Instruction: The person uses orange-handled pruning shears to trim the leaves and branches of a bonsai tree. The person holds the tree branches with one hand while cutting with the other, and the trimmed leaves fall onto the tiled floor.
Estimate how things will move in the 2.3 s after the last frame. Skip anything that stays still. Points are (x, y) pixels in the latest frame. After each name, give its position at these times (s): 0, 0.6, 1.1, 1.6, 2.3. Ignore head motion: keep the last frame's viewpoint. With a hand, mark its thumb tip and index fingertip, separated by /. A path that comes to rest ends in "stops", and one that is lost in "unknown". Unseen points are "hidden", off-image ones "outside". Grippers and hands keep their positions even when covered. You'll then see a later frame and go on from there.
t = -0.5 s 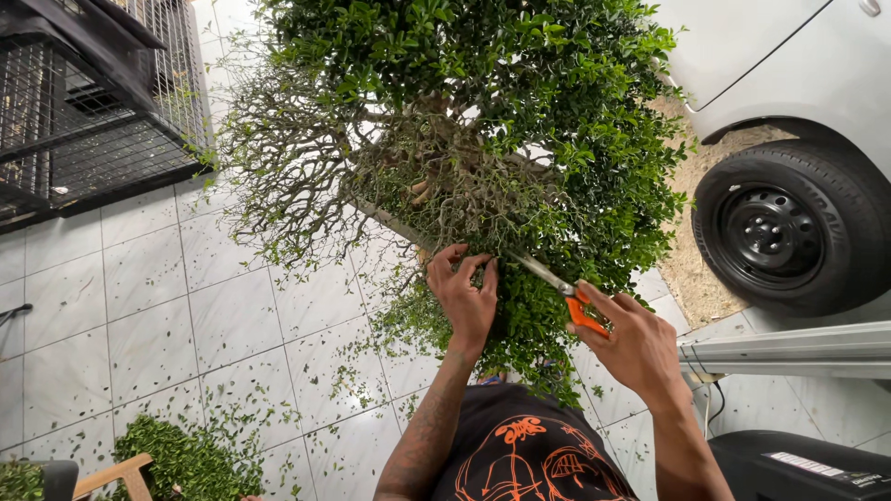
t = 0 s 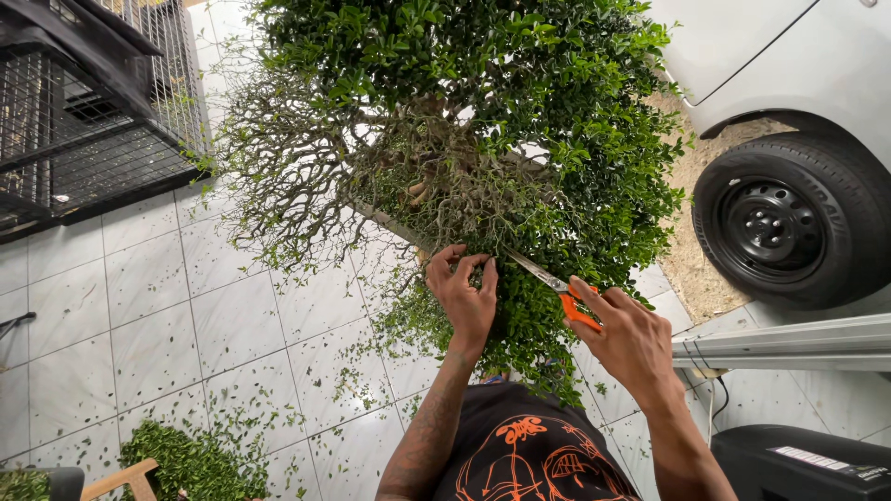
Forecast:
right hand: (573, 322)/(574, 282) (571, 323)/(575, 282) (564, 318)/(565, 281) (563, 312)/(566, 274) (558, 313)/(559, 275)

